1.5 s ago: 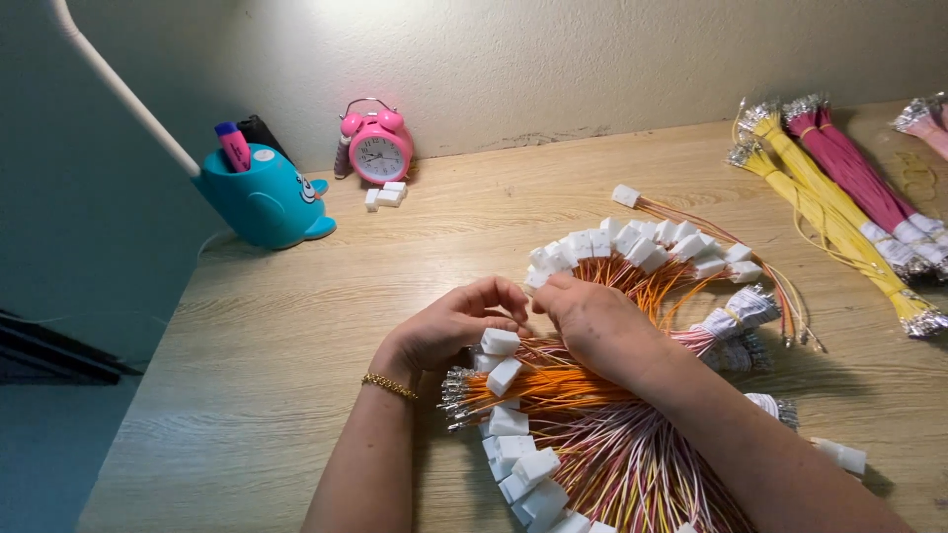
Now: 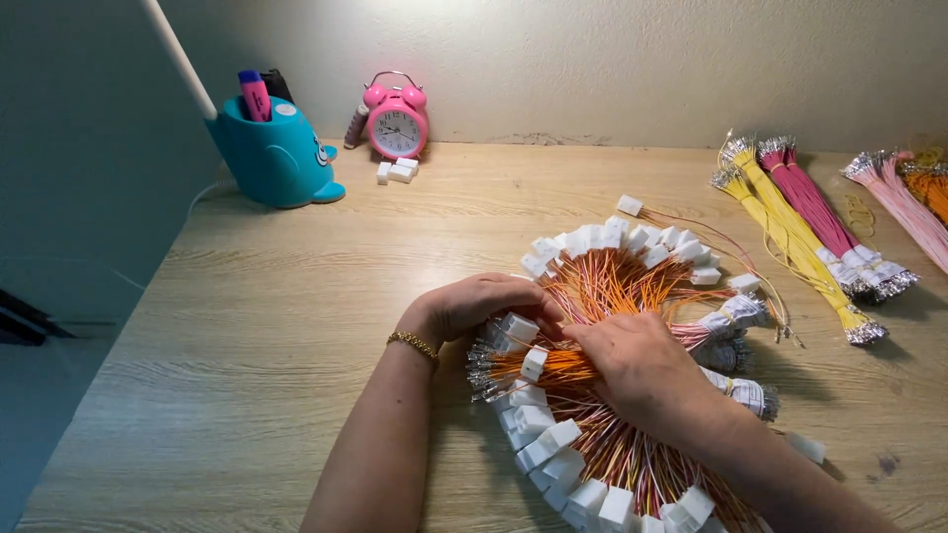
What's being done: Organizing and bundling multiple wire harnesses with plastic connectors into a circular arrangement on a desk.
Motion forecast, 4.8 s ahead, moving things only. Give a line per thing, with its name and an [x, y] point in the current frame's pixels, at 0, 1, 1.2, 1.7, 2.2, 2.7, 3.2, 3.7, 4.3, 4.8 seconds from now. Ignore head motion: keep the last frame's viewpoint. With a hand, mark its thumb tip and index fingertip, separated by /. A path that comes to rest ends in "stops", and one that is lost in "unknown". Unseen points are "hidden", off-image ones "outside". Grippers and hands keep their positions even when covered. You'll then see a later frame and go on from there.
bundle of orange wires: [578, 364] [604, 297] [628, 286] [638, 359] [683, 371] [674, 386] stops
left hand: [542, 298]/[561, 322] [534, 268]/[549, 294] [535, 278]/[559, 301] [544, 324]/[553, 324] [538, 323]/[552, 326] [534, 306]/[535, 303] [543, 321]/[554, 310] [543, 311]/[551, 299] [540, 290]/[554, 295] [538, 296]/[548, 296]
right hand: [592, 365]/[565, 322] [583, 316]/[564, 312] [599, 314]/[592, 311] [545, 450]/[614, 425] [641, 447]/[638, 448] [646, 456]/[661, 455] [540, 312]/[556, 290] [557, 306]/[574, 291] [639, 404]/[648, 403] [644, 437]/[650, 437]

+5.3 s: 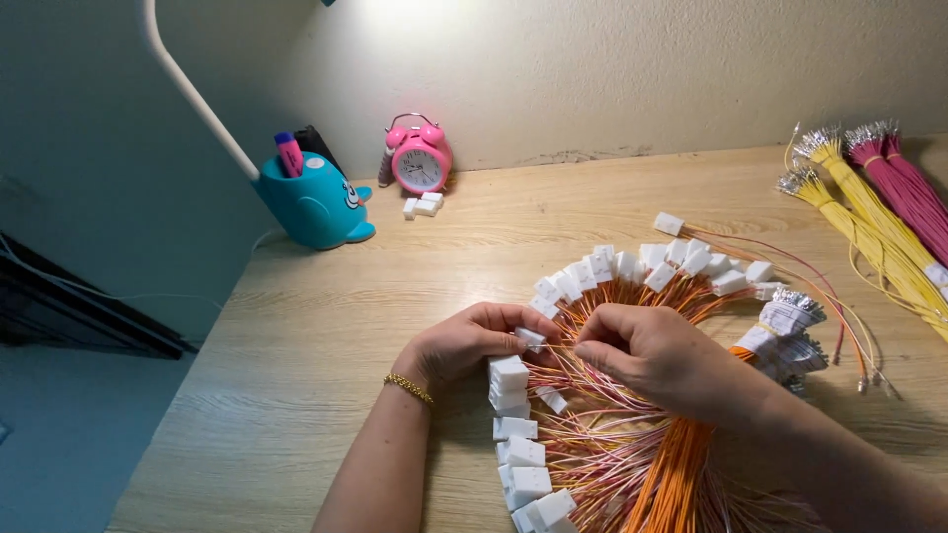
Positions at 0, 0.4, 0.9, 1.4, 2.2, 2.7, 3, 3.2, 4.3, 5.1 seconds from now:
white wired connector: [530, 339] [531, 338] [529, 334] [534, 331] [529, 333] [529, 331] [527, 331] [529, 331] [537, 325] [577, 316]
left hand: [532, 345]/[556, 327] [528, 345]/[551, 328] [527, 333]/[553, 324] [532, 328]/[555, 323] [530, 327]/[555, 323] [529, 325]/[553, 323] [528, 326]/[552, 323] [528, 326]/[554, 323] [534, 322]/[557, 306] [525, 377]/[564, 303]
right hand: [586, 347]/[585, 360] [575, 347]/[586, 359] [569, 347]/[588, 358] [574, 341]/[592, 359] [570, 343]/[588, 360] [569, 341]/[587, 360] [554, 346]/[581, 357] [555, 345]/[573, 355] [539, 360]/[512, 353] [552, 372]/[572, 359]

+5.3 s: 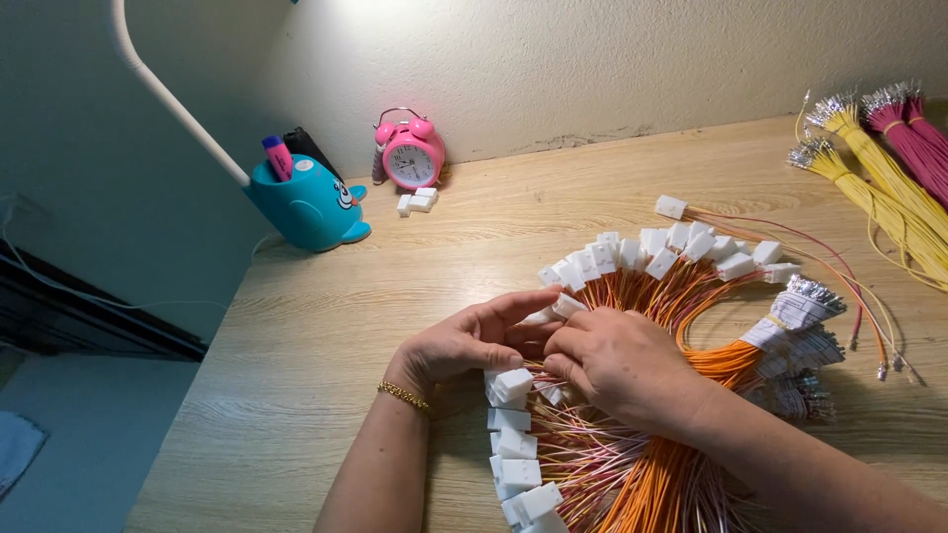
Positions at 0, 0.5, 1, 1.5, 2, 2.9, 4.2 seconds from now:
white wired connector: [512, 383] [507, 378] [524, 321] stops
left hand: [523, 367]/[558, 292] [525, 361]/[555, 289] [521, 344]/[543, 294] [520, 314]/[541, 306] stops
right hand: [542, 363]/[559, 360] [541, 364]/[550, 372] [561, 333]/[566, 350] [559, 337]/[557, 342] [639, 489]/[649, 493] [573, 365]/[572, 375] [566, 337]/[579, 354]

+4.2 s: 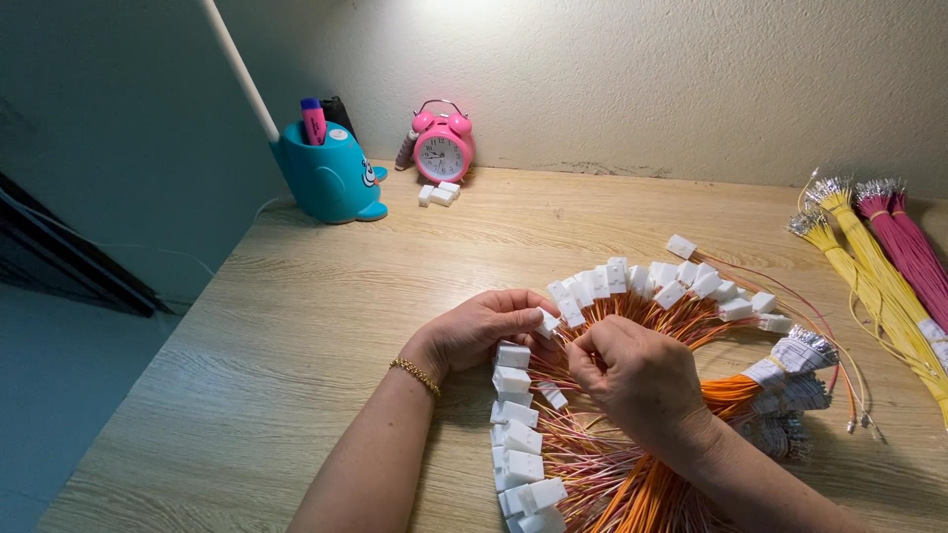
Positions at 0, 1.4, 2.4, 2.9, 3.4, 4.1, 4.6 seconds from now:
white wired connector: [547, 323] [551, 315] [574, 306] hidden hidden hidden hidden
white wired connector: [512, 355] [512, 355] [545, 317] stops
right hand: [581, 344]/[592, 361] [546, 345]/[534, 341] [567, 338]/[565, 355] [589, 360]/[585, 369] [591, 505]/[611, 506] [576, 362]/[577, 368] [595, 338]/[605, 347]

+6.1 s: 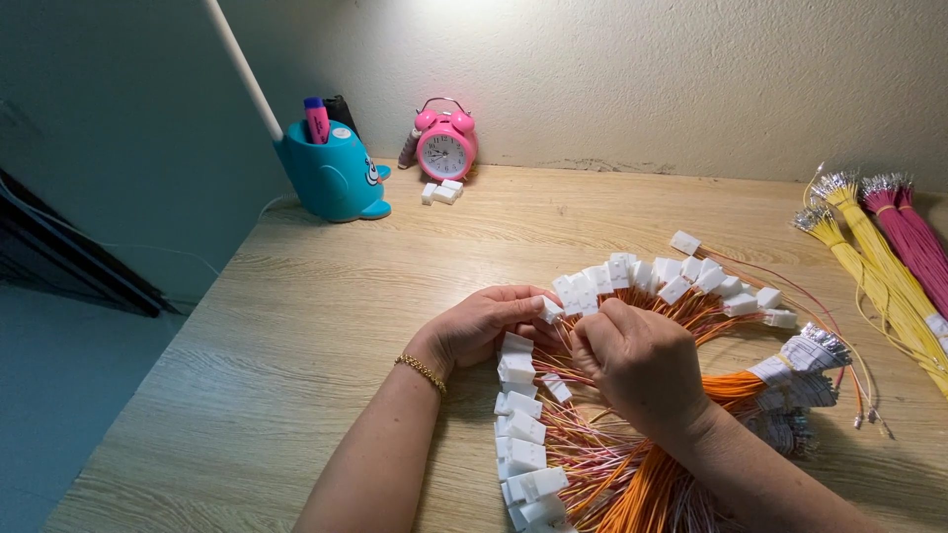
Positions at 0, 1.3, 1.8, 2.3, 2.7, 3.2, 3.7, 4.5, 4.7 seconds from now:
white wired connector: [550, 309] [548, 308] [550, 309] [550, 310] [549, 307] [558, 300] [562, 301] [572, 309] [572, 309]
left hand: [544, 305]/[560, 306] [546, 304]/[564, 306] [546, 305]/[562, 306] [550, 309]/[563, 310] [548, 307]/[563, 306] [546, 307]/[563, 289] [546, 351]/[573, 288] [554, 309]/[571, 301] [560, 326]/[576, 305]
right hand: [584, 321]/[595, 341] [562, 325]/[568, 333] [564, 324]/[566, 331] [568, 317]/[565, 332] [564, 318]/[566, 328] [554, 334]/[541, 337] [559, 349]/[567, 357] [582, 340]/[592, 349] [578, 342]/[591, 348]

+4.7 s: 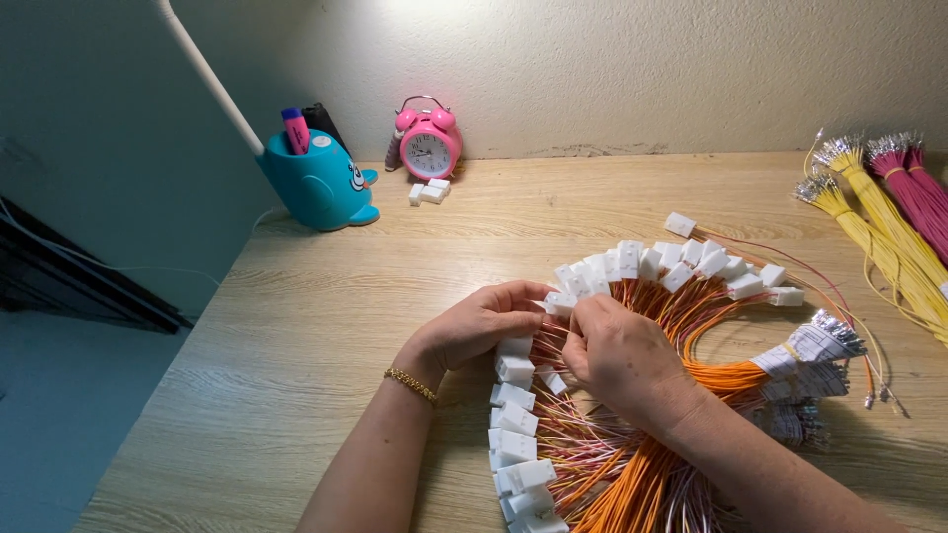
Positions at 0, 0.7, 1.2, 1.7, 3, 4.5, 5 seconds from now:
white wired connector: [515, 343] [527, 315] [531, 309] [529, 303] [527, 306] [525, 312] hidden
left hand: [548, 322]/[566, 298] [539, 333]/[545, 304] [533, 316]/[550, 301] [535, 310]/[551, 293] [535, 312]/[550, 299] stops
right hand: [570, 336]/[584, 342] [585, 326]/[557, 306] [598, 364]/[591, 364] [598, 457]/[622, 460] [614, 403]/[615, 408] [567, 401]/[571, 401] [559, 389]/[565, 404]

